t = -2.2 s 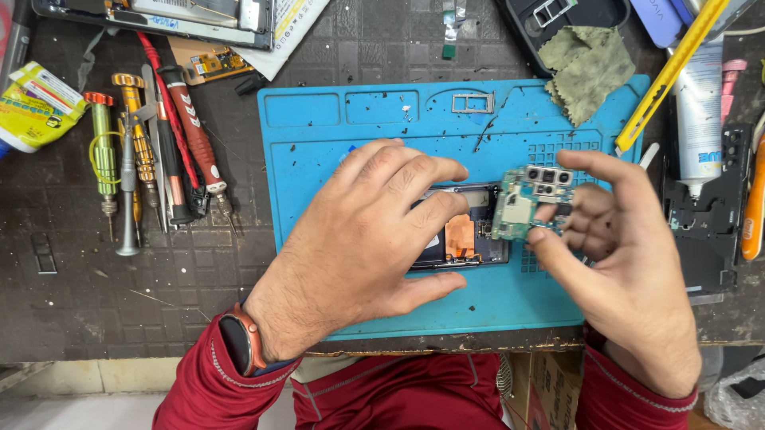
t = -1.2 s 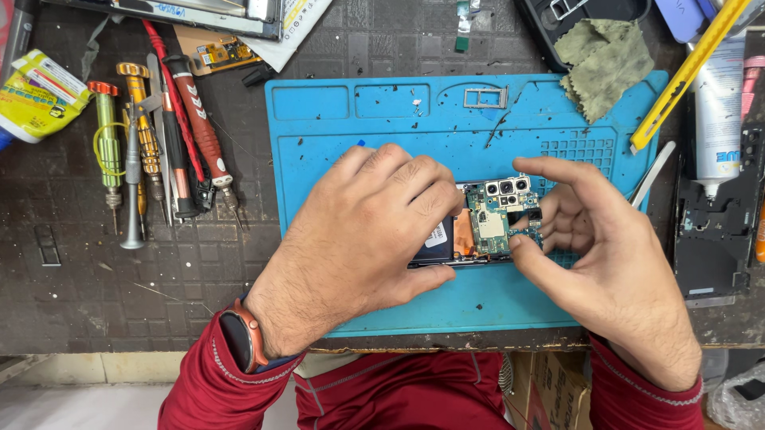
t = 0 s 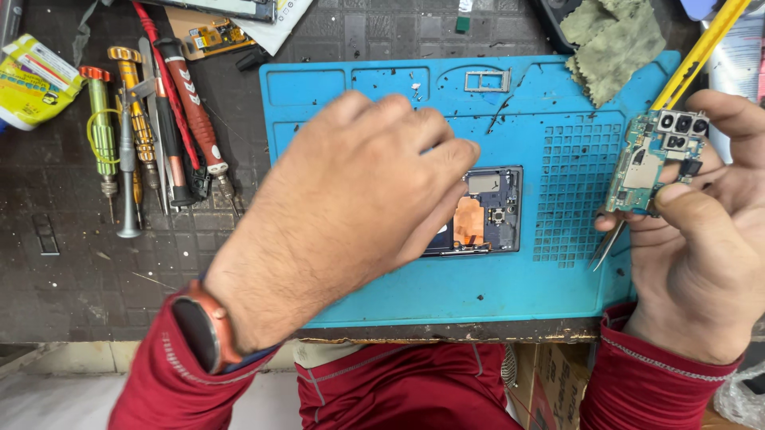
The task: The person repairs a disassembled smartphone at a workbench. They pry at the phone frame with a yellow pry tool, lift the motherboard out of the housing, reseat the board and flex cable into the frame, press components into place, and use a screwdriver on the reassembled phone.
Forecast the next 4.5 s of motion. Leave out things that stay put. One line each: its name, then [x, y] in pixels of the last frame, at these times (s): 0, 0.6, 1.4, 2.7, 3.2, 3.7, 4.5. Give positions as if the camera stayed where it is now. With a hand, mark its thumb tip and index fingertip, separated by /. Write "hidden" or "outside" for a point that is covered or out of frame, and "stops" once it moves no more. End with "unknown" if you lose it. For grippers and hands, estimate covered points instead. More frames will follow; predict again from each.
open smartphone frame: [445, 227] [445, 227] [445, 227] [445, 227] [445, 227] [445, 227] [417, 216]
green motherboard with rear cameras: [653, 161] [630, 167] [624, 168] [629, 167] [570, 175] [558, 181] [496, 211]
small black front camera module: [690, 168] [668, 173] [660, 172] [663, 179] [600, 194] [589, 197] [527, 216]
left hand: [451, 195]/[446, 169] [438, 217]/[451, 194] [464, 176]/[458, 165] [483, 215]/[481, 178] [456, 250]/[457, 242] [461, 258]/[462, 249] [461, 292]/[449, 274]
right hand: [670, 194]/[696, 118] [648, 189]/[676, 115] [638, 187]/[669, 117] [635, 188]/[682, 135] [578, 197]/[644, 139] [567, 203]/[626, 154] [524, 237]/[527, 169]

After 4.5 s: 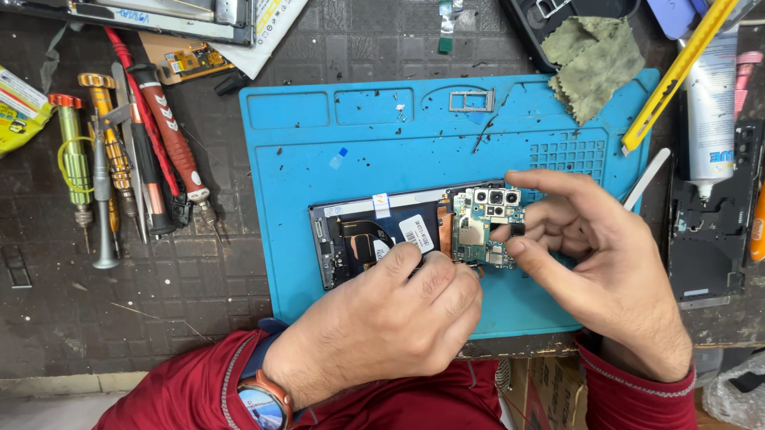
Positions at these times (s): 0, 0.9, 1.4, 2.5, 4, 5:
open smartphone frame: [406, 235] [406, 233] [404, 230] [405, 222] [408, 232] [451, 189]
green motherboard with rear cameras: [485, 223] [476, 225] [470, 223] [469, 218] [466, 223] [480, 155]
small black front camera module: [516, 228] [505, 227] [497, 224] [493, 216] [490, 221] [487, 142]
left hand: [453, 307]/[440, 289] [456, 302]/[454, 283] [451, 298]/[453, 281] [442, 282]/[460, 249] [455, 263]/[431, 192] [477, 227]/[429, 131]
right hand: [514, 249]/[515, 181] [505, 245]/[501, 178] [503, 227]/[494, 174] [499, 219]/[508, 174] [493, 268]/[484, 189] [521, 204]/[534, 141]

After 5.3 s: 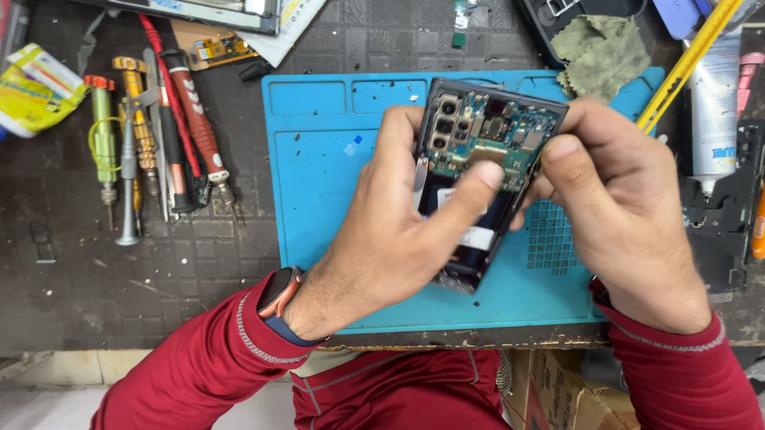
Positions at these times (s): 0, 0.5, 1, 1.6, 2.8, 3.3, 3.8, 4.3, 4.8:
open smartphone frame: [480, 189] [487, 227] [486, 229] [483, 225] [482, 243] [479, 234] [477, 235] [476, 235] [476, 241]
green motherboard with rear cameras: [488, 136] [490, 196] [491, 198] [489, 186] [498, 200] [492, 188] [488, 187] [487, 193] [483, 196]
small black front camera module: [496, 106] [499, 172] [502, 173] [494, 161] [512, 176] [507, 163] [509, 168] [594, 150] [499, 173]
left hand: [491, 169]/[462, 139] [487, 190]/[466, 178] [489, 193]/[474, 178] [488, 191]/[471, 167] [507, 216]/[497, 173] [498, 206]/[493, 160] [499, 208]/[488, 160] [494, 195]/[485, 162] [489, 191]/[493, 165]
right hand: [553, 145]/[529, 143] [540, 174]/[526, 177] [533, 170]/[524, 177] [525, 181]/[513, 154] [528, 163]/[521, 155] [528, 158]/[540, 146] [514, 167]/[535, 156] [595, 161]/[623, 152] [508, 178]/[523, 168]

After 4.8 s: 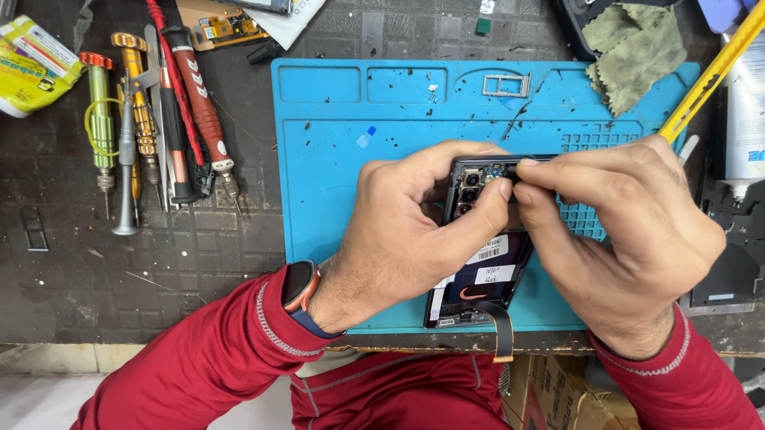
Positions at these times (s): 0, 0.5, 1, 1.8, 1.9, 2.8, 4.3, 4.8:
open smartphone frame: [488, 241] [489, 241] [489, 242] [494, 253] [494, 253] [485, 248] [473, 244] [470, 277]
green motherboard with rear cameras: [497, 195] [498, 193] [502, 194] [509, 210] [509, 210] [497, 208] [487, 195] [485, 196]
small black front camera module: [515, 171] [511, 168] [512, 172] [520, 188] [520, 188] hidden hidden hidden
left hand: [505, 190]/[509, 162] [503, 185]/[505, 157] [501, 187]/[507, 163] [515, 210]/[510, 187] [515, 208]/[509, 185] [508, 196]/[504, 179] [487, 171]/[491, 161] [474, 168]/[481, 128]
right hand: [524, 177]/[543, 166] [526, 181]/[526, 160] [531, 177]/[557, 149] [529, 194]/[542, 171] [530, 194]/[545, 172] [526, 186]/[541, 159] [555, 185]/[517, 157] [546, 178]/[539, 148]

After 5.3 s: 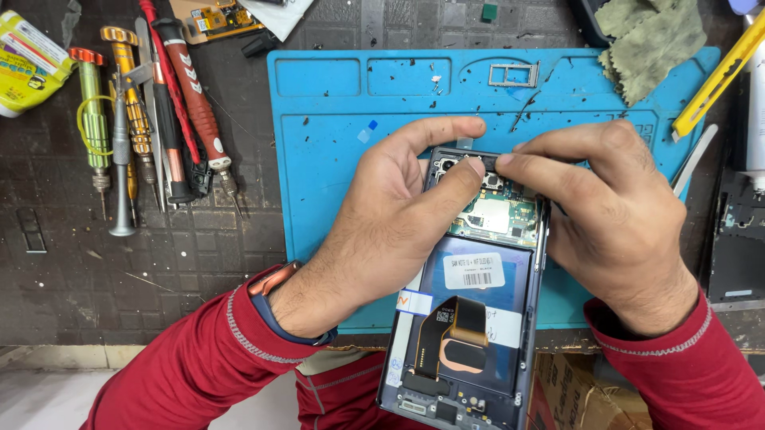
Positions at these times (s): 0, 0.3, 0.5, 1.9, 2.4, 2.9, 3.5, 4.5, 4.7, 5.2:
open smartphone frame: [472, 281] [469, 279] [470, 279] [483, 221] [487, 227] [484, 223] [490, 221] [535, 203] stops
green motherboard with rear cameras: [489, 199] [489, 199] [495, 204] [499, 169] [501, 177] [497, 171] [501, 168] [547, 150] stops
small black front camera module: hidden hidden hidden [501, 141] [506, 152] [497, 142] [503, 139] [548, 116] [544, 120] [540, 122]
left hand: [478, 170]/[489, 132] [480, 170]/[476, 126] [487, 177]/[472, 119] [491, 166]/[464, 98] [495, 179]/[466, 118] [490, 167]/[460, 101] [491, 163]/[471, 98] [487, 192]/[509, 131] [487, 192]/[509, 134] [485, 196]/[515, 137]
right hand: [518, 179]/[510, 158] [547, 171]/[520, 164] [549, 165]/[517, 168] [531, 188]/[525, 170] [528, 197]/[531, 185] [542, 181]/[529, 174] [559, 180]/[538, 168] [602, 159]/[595, 149] stops

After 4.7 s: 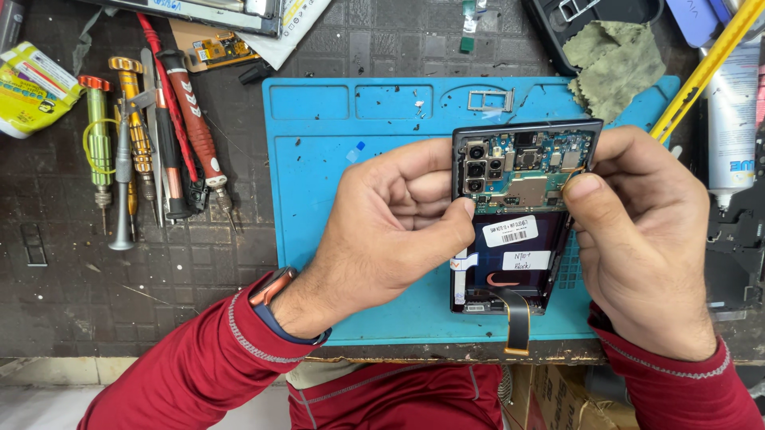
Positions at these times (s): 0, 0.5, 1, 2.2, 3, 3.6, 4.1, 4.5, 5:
open smartphone frame: [516, 219] [516, 217] [535, 211] [478, 283] [478, 282] [484, 286] [547, 302] [566, 328] [558, 329]
green motherboard with rear cameras: [526, 170] [524, 169] [553, 135] [535, 213] [533, 210] [531, 209] [562, 212] [547, 245] [546, 248]
small black front camera module: [525, 140] [522, 142] [562, 97] hidden hidden hidden hidden hidden hidden
left hand: [472, 208]/[493, 152] [471, 211]/[499, 156] [493, 219]/[518, 170] [467, 236]/[507, 213] [469, 233]/[508, 210] [470, 236]/[509, 212] [454, 196]/[491, 172] [492, 266]/[511, 249] [484, 265]/[508, 257]
right hand: [577, 180]/[574, 163] [576, 177]/[570, 164] [624, 157]/[619, 129] [496, 233]/[498, 186] [500, 230]/[502, 185] [491, 242]/[493, 196] [519, 228]/[538, 191] [527, 262]/[554, 251] [521, 269]/[551, 255]

